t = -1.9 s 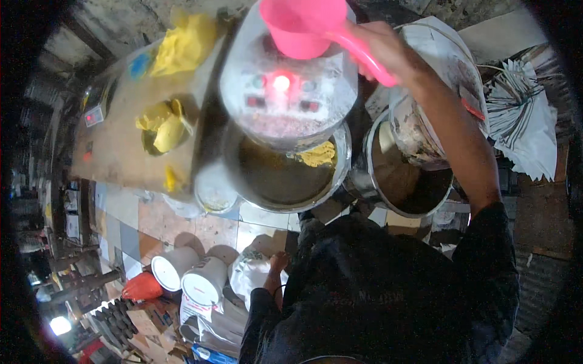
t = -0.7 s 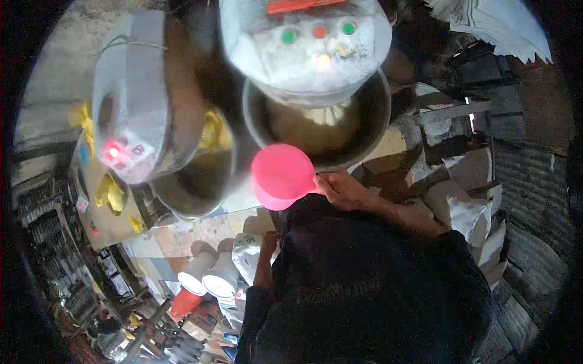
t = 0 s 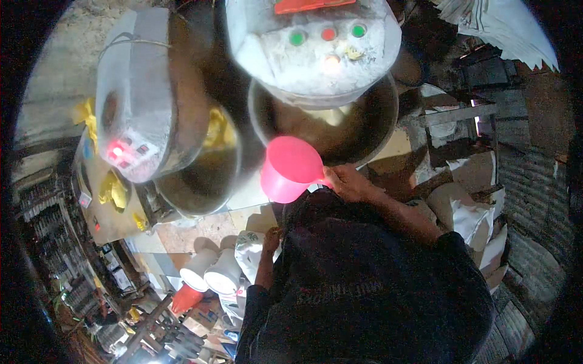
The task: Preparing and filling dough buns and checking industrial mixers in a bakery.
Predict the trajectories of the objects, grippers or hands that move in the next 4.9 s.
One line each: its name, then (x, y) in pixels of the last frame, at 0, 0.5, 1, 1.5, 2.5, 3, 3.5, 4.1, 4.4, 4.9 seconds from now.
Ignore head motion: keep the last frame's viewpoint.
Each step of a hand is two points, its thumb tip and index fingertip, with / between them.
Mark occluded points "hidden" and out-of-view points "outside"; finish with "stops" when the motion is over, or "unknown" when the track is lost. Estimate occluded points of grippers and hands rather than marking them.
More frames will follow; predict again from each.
pink plastic scoop: (291, 168) (288, 174) (290, 174) (289, 172) (282, 176) (283, 174) (285, 173) (280, 172) (240, 172) (105, 114)
left hand: (279, 227)/(279, 226) (279, 229)/(280, 227) (286, 231)/(285, 226) (283, 228)/(283, 225) (285, 229)/(281, 227) (281, 224)/(280, 225) (282, 223)/(283, 225) (277, 228)/(279, 230) (275, 232)/(274, 232) (283, 260)/(286, 258)
right hand: (325, 166)/(324, 178) (322, 169)/(316, 176) (323, 171)/(317, 174) (321, 168)/(324, 180) (317, 169)/(312, 175) (318, 167)/(316, 175) (320, 165)/(323, 176) (315, 173)/(318, 178) (284, 174)/(301, 172) (107, 92)/(127, 98)

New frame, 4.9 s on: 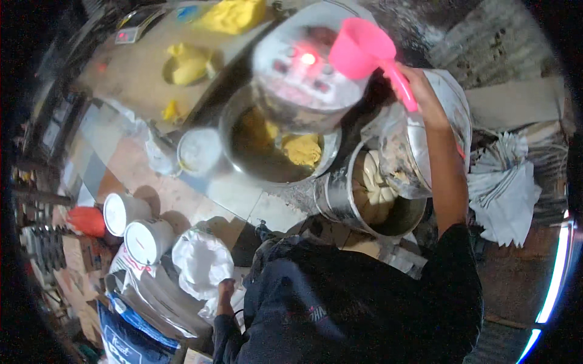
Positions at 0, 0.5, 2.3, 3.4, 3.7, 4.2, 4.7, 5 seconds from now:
pink plastic scoop: (363, 49) (343, 31) hidden hidden hidden hidden hidden hidden
pale dough ball: hidden hidden hidden (26, 142) (26, 142) (26, 142) (40, 116) (36, 120)
left hand: (233, 278)/(235, 278) (203, 266)/(205, 268) (87, 181)/(89, 182) (55, 127)/(57, 129) (41, 129)/(41, 128) (27, 157)/(28, 162) unknown
right hand: (399, 59)/(387, 72) (363, 32)/(359, 44) (78, 53)/(80, 53) (53, 87)/(54, 87) (44, 85)/(46, 85) (35, 103)/(36, 103) unknown

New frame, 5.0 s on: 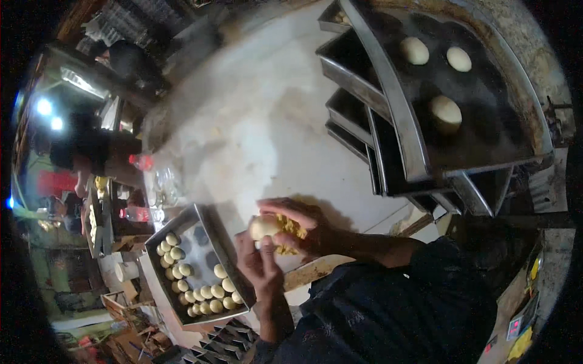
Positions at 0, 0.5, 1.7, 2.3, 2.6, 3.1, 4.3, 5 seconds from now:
pale dough ball: (265, 228) (265, 293) (259, 217) (245, 319) (265, 359) (296, 363) (485, 128) (485, 128)
pale dough ball: (220, 270) (220, 270) (220, 270) (220, 270) (220, 270) (220, 270) (220, 270) (251, 259)
left hand: (268, 236)/(260, 220) (260, 313)/(265, 302) (257, 219)/(251, 204) (247, 342)/(231, 323) (276, 355)/(245, 357) outside/(279, 361) (395, 307)/(403, 286) (262, 261)/(246, 254)
right hand: (277, 240)/(264, 214) (251, 305)/(253, 298) (273, 208)/(269, 195) (250, 328)/(244, 319) outside outside (514, 91)/(496, 74) (360, 243)/(353, 226)

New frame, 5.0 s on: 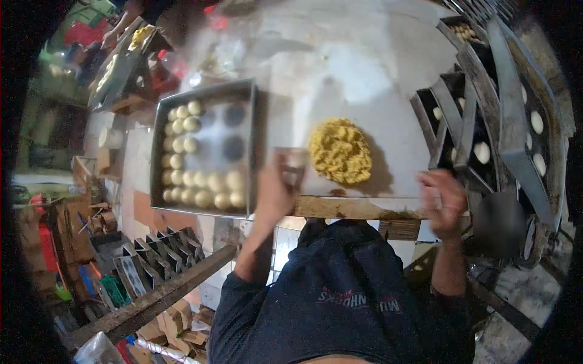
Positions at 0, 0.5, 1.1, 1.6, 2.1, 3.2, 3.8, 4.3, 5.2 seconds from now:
pale dough ball: (295, 160) (415, 205) (307, 249) (332, 194) (341, 156) (266, 279) (311, 297) (441, 247) (550, 147)
left hand: (302, 170)/(291, 154) (410, 211)/(407, 188) (305, 244)/(317, 238) (322, 192)/(325, 170) (338, 150)/(338, 142) (271, 302)/(263, 278) (313, 342)/(323, 321) (505, 253)/(500, 246) (444, 269)/(455, 258)
right hand: (426, 191)/(424, 174) (423, 219)/(422, 193) (316, 232)/(313, 224) (365, 163)/(369, 157) (372, 153)/(368, 142) (278, 289)/(276, 272) (335, 320)/(335, 318) (497, 272)/(507, 255) (561, 138)/(557, 127)

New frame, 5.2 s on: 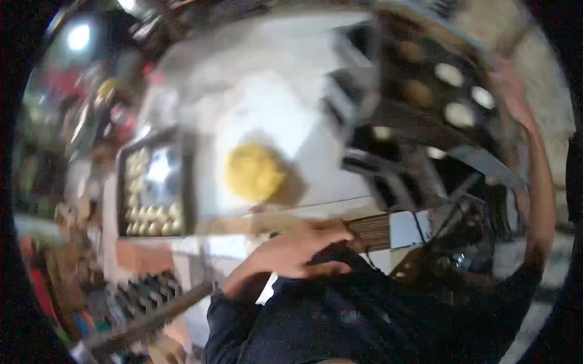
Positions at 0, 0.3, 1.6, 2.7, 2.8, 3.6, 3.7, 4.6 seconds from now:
pale dough ball: (175, 211) (178, 214) (252, 244) (251, 176) (250, 168) (194, 256) (191, 267) (286, 291)
left hand: (346, 258)/(354, 244) (187, 210)/(183, 204) (257, 246)/(264, 235) (249, 172)/(256, 171) (251, 165)/(257, 163) (199, 269)/(188, 250) (202, 275)/(183, 261) (332, 310)/(308, 249)
right hand: (489, 76)/(484, 69) (498, 179)/(500, 149) (254, 227)/(255, 220) (267, 167)/(262, 154) (262, 166)/(258, 152) (203, 258)/(200, 246) (199, 270)/(194, 254) (314, 299)/(309, 286)

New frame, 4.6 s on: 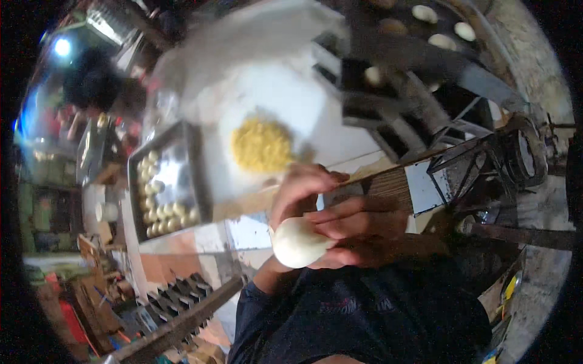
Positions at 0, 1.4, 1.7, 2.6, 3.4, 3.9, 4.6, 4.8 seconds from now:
pale dough ball: (299, 242) hidden (480, 64) (480, 64) (480, 64) (480, 64) (480, 64) hidden
pale dough ball: (193, 215) (193, 215) (192, 195) (272, 214) (244, 199) (246, 141) (183, 162) (167, 248)
left hand: (352, 256)/(315, 185) (193, 217)/(191, 210) (201, 200)/(193, 194) (279, 222)/(251, 193) (230, 198)/(246, 187) (239, 141)/(245, 138) (201, 179)/(182, 159) (177, 256)/(175, 227)

